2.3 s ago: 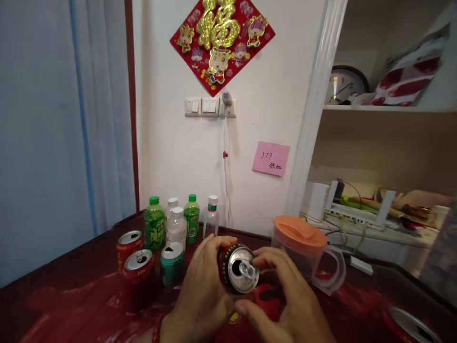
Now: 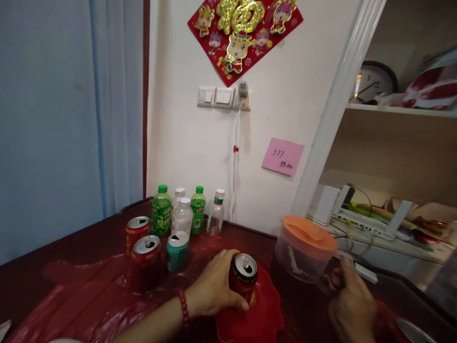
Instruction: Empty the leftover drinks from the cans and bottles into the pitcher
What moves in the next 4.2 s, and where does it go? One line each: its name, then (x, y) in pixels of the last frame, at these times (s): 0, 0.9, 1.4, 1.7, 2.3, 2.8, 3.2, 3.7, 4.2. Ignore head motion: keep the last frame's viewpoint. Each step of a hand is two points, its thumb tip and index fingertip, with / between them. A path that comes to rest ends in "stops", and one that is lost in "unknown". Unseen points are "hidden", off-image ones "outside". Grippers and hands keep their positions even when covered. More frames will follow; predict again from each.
clear pitcher with orange lid: (303, 253) (305, 254) (323, 265) (315, 268) (308, 274) (305, 277) (305, 280) (304, 282) (301, 282)
left hand: (245, 311)/(242, 255) (241, 312)/(253, 268) (246, 301)/(245, 261) (247, 296)/(241, 259) (249, 299)/(240, 262) (251, 306)/(241, 264) (250, 307)/(242, 262) stops
right hand: (342, 258)/(338, 272) (342, 255)/(339, 266) (368, 249)/(370, 269) (354, 251)/(353, 261) (344, 249)/(347, 268) (337, 250)/(338, 265) (334, 252)/(337, 262) (331, 252)/(338, 268) (329, 253)/(335, 268)

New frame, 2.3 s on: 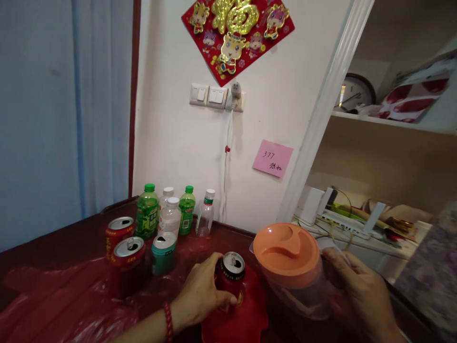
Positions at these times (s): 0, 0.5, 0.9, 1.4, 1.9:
clear pitcher with orange lid: (292, 273) (290, 276) (290, 279) (289, 281) (287, 281)
left hand: (235, 301)/(227, 264) (237, 307)/(228, 265) (236, 309)/(230, 263) stops
right hand: (326, 249)/(328, 266) (319, 250)/(320, 264) (317, 252)/(319, 261) (314, 252)/(320, 267) (312, 253)/(317, 266)

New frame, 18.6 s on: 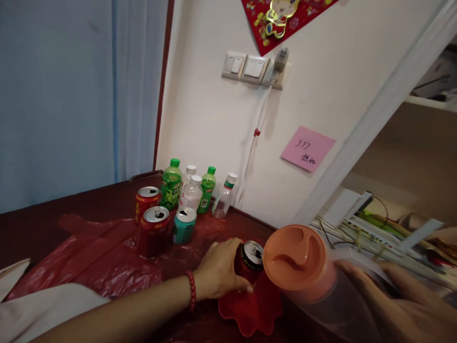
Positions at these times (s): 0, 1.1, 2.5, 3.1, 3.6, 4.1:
red can with black top band: (249, 264) (248, 257) (250, 257) (266, 260) outside outside
clear pitcher with orange lid: hidden (329, 254) (316, 245) stops
left hand: (255, 299)/(247, 248) (247, 273)/(249, 242) (246, 275)/(253, 248) (239, 249)/(246, 232) (246, 251)/(248, 247) (252, 257)/(250, 247)

